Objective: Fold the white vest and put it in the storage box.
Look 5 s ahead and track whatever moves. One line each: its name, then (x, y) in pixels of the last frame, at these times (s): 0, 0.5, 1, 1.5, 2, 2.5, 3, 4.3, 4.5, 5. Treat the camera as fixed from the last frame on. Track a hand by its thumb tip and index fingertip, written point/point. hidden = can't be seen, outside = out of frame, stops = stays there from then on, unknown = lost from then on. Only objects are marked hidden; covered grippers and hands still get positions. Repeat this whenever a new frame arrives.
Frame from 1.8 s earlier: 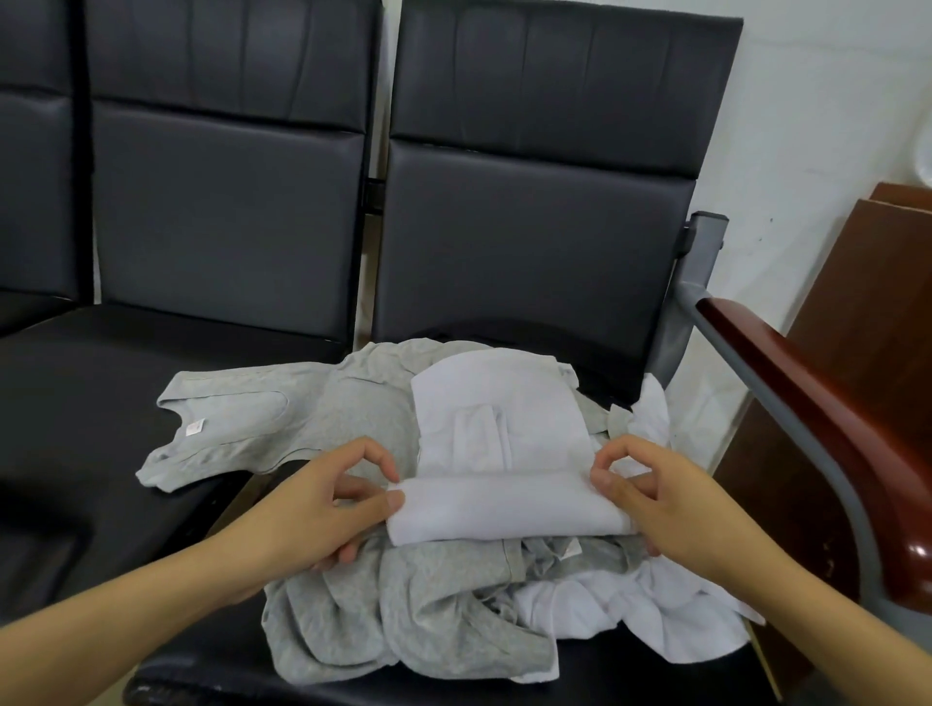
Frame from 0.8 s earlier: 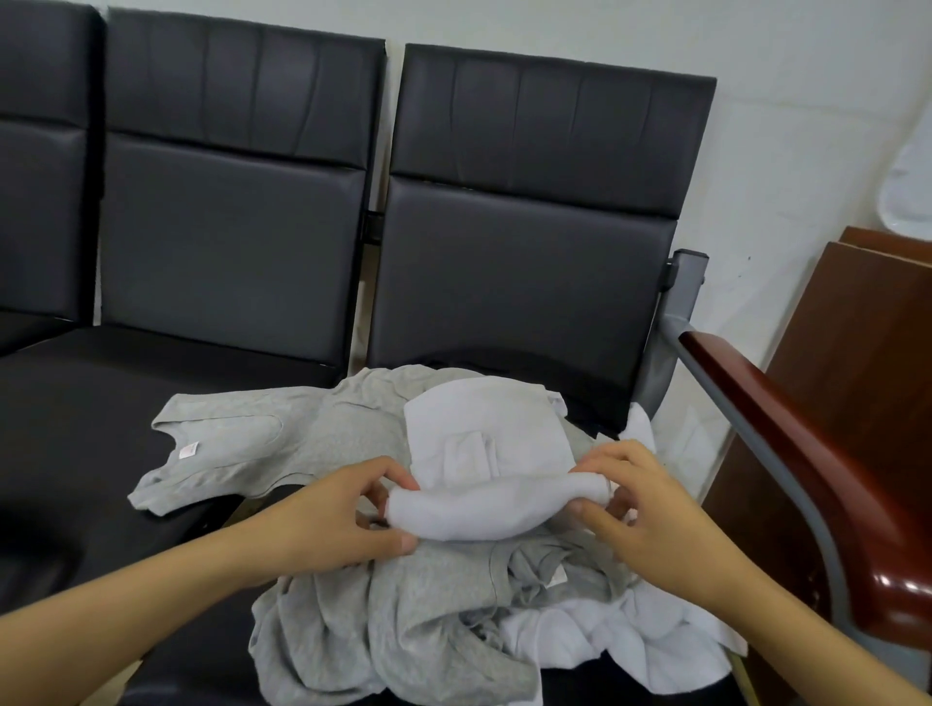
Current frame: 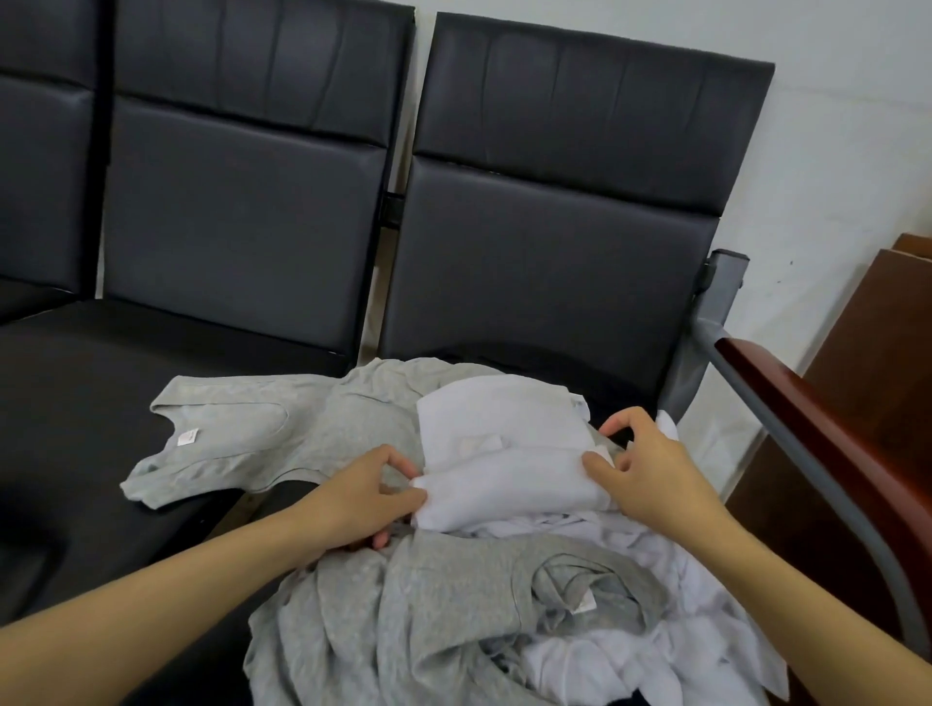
white vest: (505, 466) (510, 462) (506, 438) (491, 578) (485, 578) (487, 559) (481, 515) (459, 501) (448, 490) (296, 482)
left hand: (423, 488)/(420, 479) (438, 531)/(442, 470) (409, 430)/(418, 430) (370, 553)/(373, 549) (375, 538)/(362, 525) (388, 595)/(398, 522) (383, 494)/(382, 523) (426, 518)/(438, 464) (412, 506)/(419, 467) (260, 478)/(276, 437)
right hand: (582, 450)/(599, 430) (584, 511)/(575, 461) (599, 406)/(592, 413) (603, 525)/(608, 545) (588, 523)/(594, 536) (579, 558)/(572, 520) (558, 473)/(575, 484) (507, 525)/(473, 444) (479, 507)/(466, 429) (363, 507)/(281, 406)

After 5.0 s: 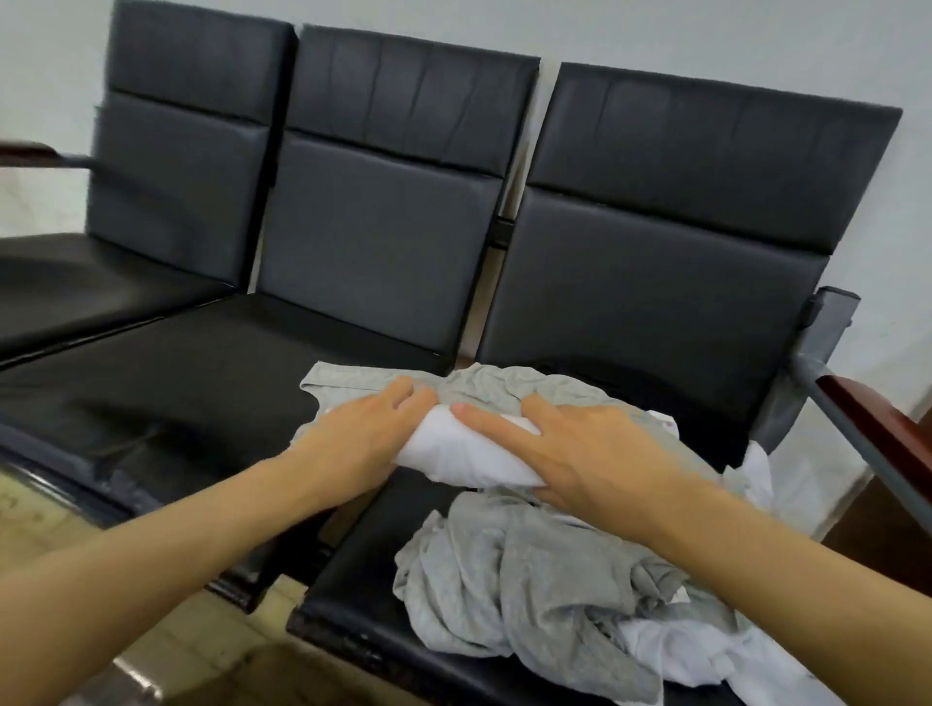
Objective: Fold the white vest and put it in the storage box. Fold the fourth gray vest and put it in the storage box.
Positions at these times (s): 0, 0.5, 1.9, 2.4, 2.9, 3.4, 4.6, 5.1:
white vest: (466, 448) outside hidden hidden hidden hidden hidden hidden
gray vest: (481, 389) (481, 389) (481, 389) (481, 389) (481, 389) (481, 389) (477, 435) (516, 372)
left hand: (407, 449)/(424, 417) outside outside outside (423, 401)/(419, 351) (381, 384)/(354, 352) (320, 424)/(342, 392) (388, 331)/(427, 323)
right hand: (503, 478)/(460, 390) (83, 701)/outside outside outside (536, 374)/(521, 330) (544, 423)/(528, 387) (451, 349)/(414, 303) (540, 280)/(566, 209)

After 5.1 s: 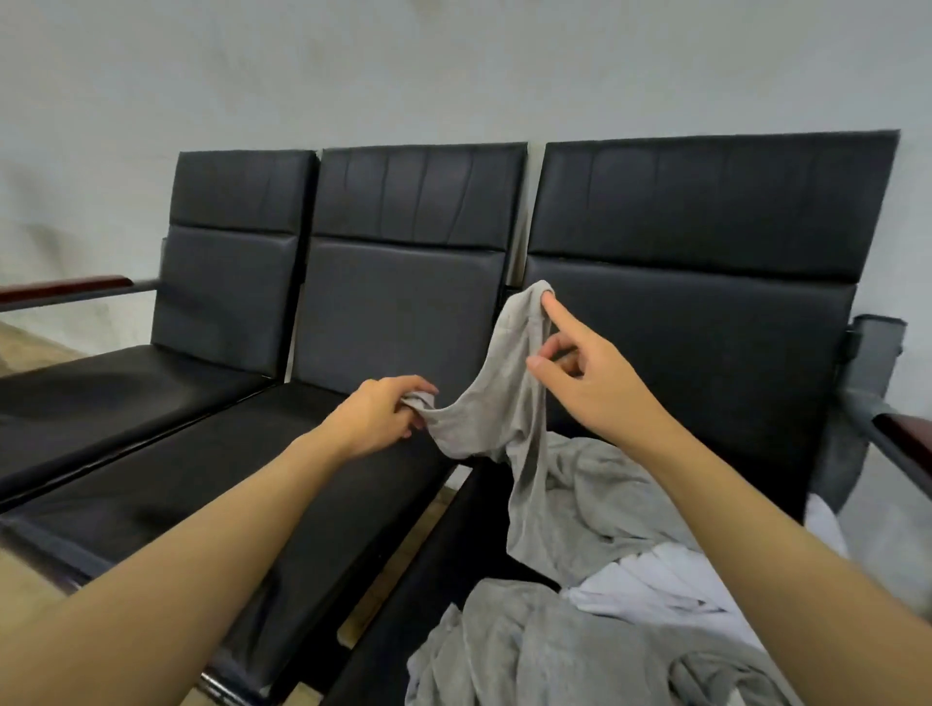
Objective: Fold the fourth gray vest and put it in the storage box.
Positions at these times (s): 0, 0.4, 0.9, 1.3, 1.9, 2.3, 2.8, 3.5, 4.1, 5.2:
gray vest: (527, 444) (567, 393) (584, 396) (581, 392) (576, 387) (579, 366) (570, 307) (570, 458) (593, 485) (611, 498)
left hand: (397, 414)/(434, 402) (475, 305)/(515, 316) (505, 293)/(519, 304) (499, 265)/(509, 281) (486, 227)/(504, 244) (467, 131)/(489, 154) outside (559, 213)/(564, 230) (645, 280)/(661, 290) (657, 249)/(683, 289)
right hand: (529, 355)/(545, 284) (655, 253)/(683, 193) (734, 219)/(713, 205) (732, 229)/(720, 225) (726, 228)/(697, 216) (713, 184)/(693, 172) (807, 39)/(778, 52) (678, 214)/(657, 227) (662, 273)/(658, 282) (683, 289)/(668, 282)

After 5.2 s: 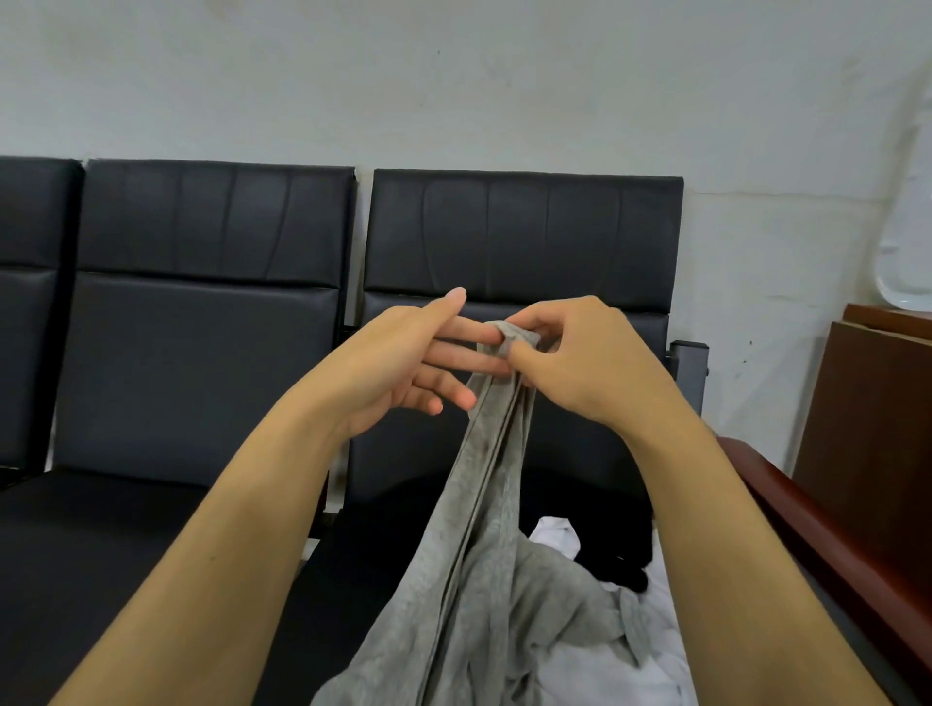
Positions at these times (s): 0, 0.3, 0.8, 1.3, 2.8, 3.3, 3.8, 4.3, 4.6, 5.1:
gray vest: (473, 560) (462, 560) (458, 514) (503, 537) (436, 503) (357, 430) (301, 425) (281, 456) (243, 470) (282, 473)
left hand: (467, 296)/(503, 339) (472, 370)/(470, 355) (393, 266)/(395, 283) (457, 372)/(449, 386) (394, 274)/(415, 297) (174, 21)/(236, 7) outside outside outside (128, 12)/outside
right hand: (503, 339)/(488, 331) (541, 311)/(504, 301) (588, 222)/(561, 199) (627, 90)/(608, 44) (520, 344)/(509, 355) (409, 459)/(380, 419) (441, 283)/(447, 306) (428, 314)/(447, 286) (400, 402)/(360, 406) (404, 433)/(370, 352)

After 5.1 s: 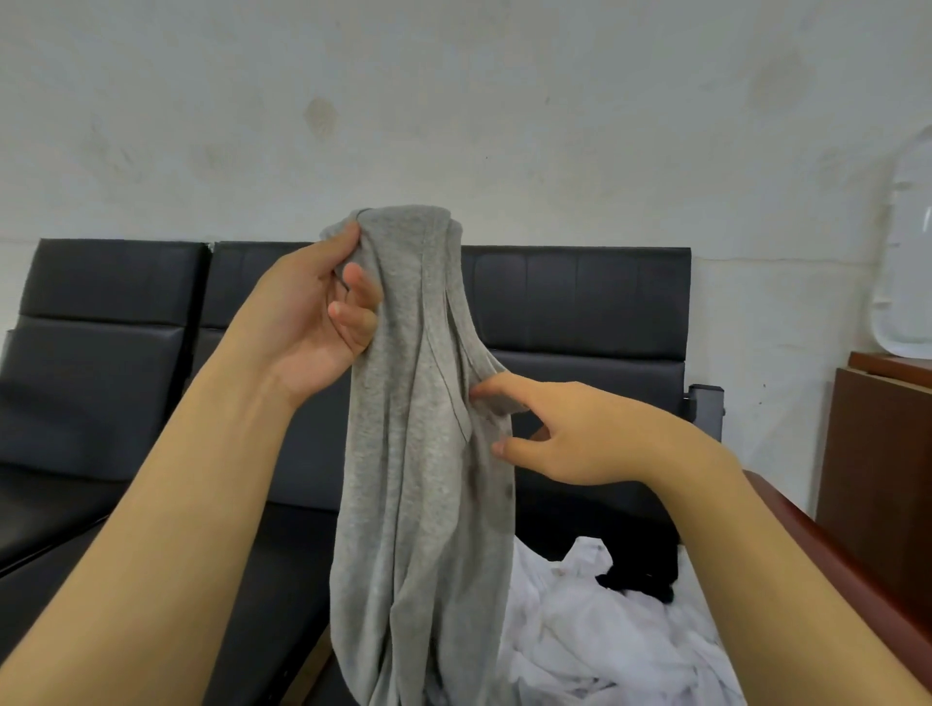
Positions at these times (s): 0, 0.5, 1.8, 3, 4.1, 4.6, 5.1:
gray vest: (422, 466) (415, 472) (406, 490) (450, 439) (545, 474) (487, 446) (457, 442)
left hand: (363, 229)/(377, 227) (366, 237)/(377, 236) (354, 243)/(367, 242) (290, 207)/(299, 209) (436, 320)/(427, 282) (369, 208)/(381, 192) (379, 220)/(395, 185)
right hand: (488, 446)/(463, 395) (461, 449)/(465, 448) (466, 475)/(455, 448) (540, 316)/(576, 360) (626, 254)/(625, 279) (650, 239)/(658, 212) (633, 258)/(613, 234)

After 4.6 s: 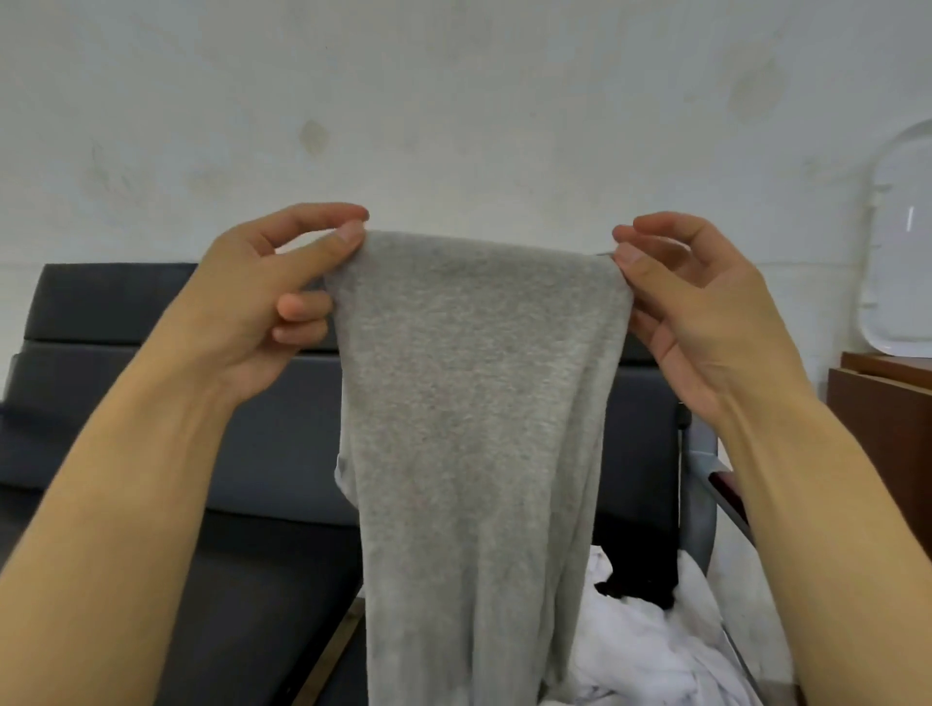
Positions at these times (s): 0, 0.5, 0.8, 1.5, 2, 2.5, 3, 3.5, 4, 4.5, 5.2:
gray vest: (473, 459) (443, 456) (408, 421) (427, 331) (455, 694) outside outside outside (451, 696) (455, 690) (455, 680)
left hand: (352, 233)/(364, 217) (362, 245)/(376, 211) (332, 200)/(353, 140) (365, 168)/(368, 164) outside outside outside outside outside outside/(357, 693) outside/(387, 705)
right hand: (624, 253)/(631, 228) (609, 272)/(586, 251) (604, 249)/(588, 209) (533, 216)/(534, 207) (585, 705)/outside outside outside outside (548, 683)/outside (530, 656)/(536, 658) outside/(512, 661)

